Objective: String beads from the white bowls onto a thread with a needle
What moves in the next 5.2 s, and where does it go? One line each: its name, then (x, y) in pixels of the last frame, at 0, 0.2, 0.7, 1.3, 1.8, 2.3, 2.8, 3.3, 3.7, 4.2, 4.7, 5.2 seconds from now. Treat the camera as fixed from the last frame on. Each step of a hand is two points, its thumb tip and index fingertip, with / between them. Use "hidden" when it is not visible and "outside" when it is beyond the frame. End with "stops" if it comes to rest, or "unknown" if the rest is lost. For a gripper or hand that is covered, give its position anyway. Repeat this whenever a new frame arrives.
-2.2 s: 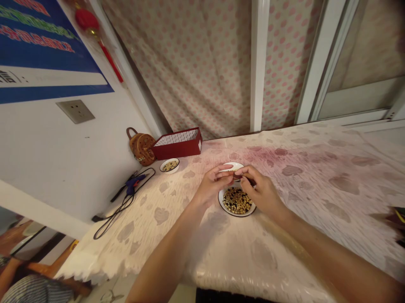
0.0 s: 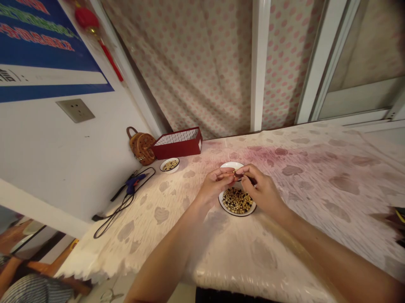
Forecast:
left hand: (237, 178)/(233, 171) (237, 179)/(234, 172) (238, 179)/(233, 172) (231, 173)/(233, 165) (238, 201)/(245, 193) (238, 184)/(240, 181) (236, 177)/(234, 168) (238, 178)/(235, 167) (232, 170)/(231, 164) (243, 202)/(245, 194) (239, 187)/(241, 181) (238, 178)/(234, 171)

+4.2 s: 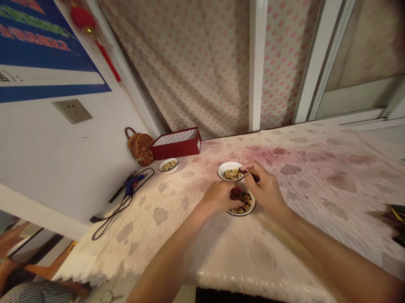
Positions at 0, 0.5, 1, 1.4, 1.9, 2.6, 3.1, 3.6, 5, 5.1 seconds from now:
left hand: (242, 202)/(244, 194) (238, 186)/(239, 180) (237, 178)/(233, 171) (237, 179)/(233, 171) (228, 173)/(230, 165) (232, 196)/(240, 193) (236, 178)/(232, 171) (237, 179)/(234, 172) (229, 194)/(237, 192) (230, 195)/(237, 192)

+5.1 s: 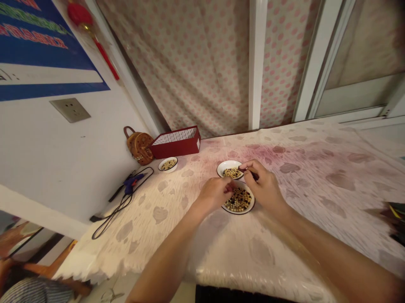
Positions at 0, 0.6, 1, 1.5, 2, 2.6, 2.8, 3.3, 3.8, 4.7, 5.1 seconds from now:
left hand: (230, 194)/(236, 190) (236, 184)/(235, 180) (234, 175)/(231, 171) (235, 177)/(232, 171) (234, 176)/(231, 170) (233, 174)/(231, 172) (244, 203)/(247, 194) (237, 186)/(239, 180) (238, 180)/(235, 171) (228, 175)/(231, 168) (241, 199)/(240, 190)
right hand: (246, 171)/(242, 169) (245, 173)/(240, 170) (241, 175)/(237, 173) (241, 176)/(236, 174) (242, 175)/(237, 174) (247, 171)/(243, 169) (249, 171)/(244, 169) (246, 172)/(241, 170) (241, 176)/(235, 175) (246, 172)/(242, 169) (248, 172)/(243, 169)

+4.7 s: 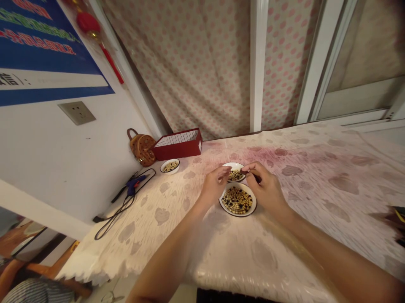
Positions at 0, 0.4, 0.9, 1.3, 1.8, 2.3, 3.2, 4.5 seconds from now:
left hand: (229, 177)/(232, 171) (243, 201)/(242, 192) (235, 191)/(241, 189) (235, 178)/(233, 173) (238, 180)/(235, 173) (231, 174)/(231, 166) (238, 187)/(239, 185) (235, 177)/(231, 171)

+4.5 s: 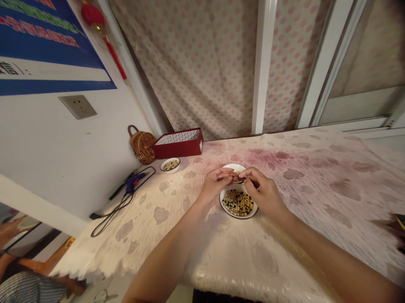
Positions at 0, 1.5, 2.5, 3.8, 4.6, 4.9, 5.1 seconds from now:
left hand: (237, 178)/(233, 172) (242, 185)/(240, 176) (236, 178)/(232, 171) (241, 194)/(245, 190) (242, 183)/(238, 175) (239, 181)/(235, 173) (234, 176)/(231, 171)

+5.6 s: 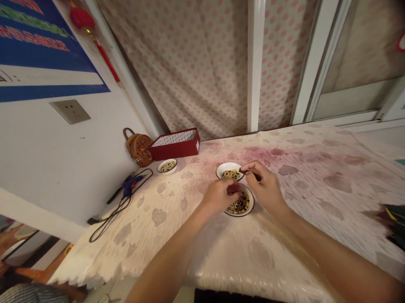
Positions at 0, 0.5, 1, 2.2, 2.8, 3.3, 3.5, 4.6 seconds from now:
small dark red needle tool: (249, 173) (248, 173) (247, 174) (247, 175) (241, 176) (240, 176) (241, 176) (246, 173)
left hand: (238, 193)/(241, 189) (234, 197)/(241, 195) (232, 199)/(233, 197) (233, 187)/(233, 182) (231, 176)/(227, 171) (233, 178)/(230, 172) (233, 178)/(229, 173) (233, 201)/(236, 198)
right hand: (248, 173)/(243, 172) (248, 174)/(243, 172) (247, 174)/(242, 173) (246, 175)/(241, 174) (241, 177)/(235, 173) (239, 177)/(234, 173) (239, 178)/(234, 174) (246, 174)/(241, 170)

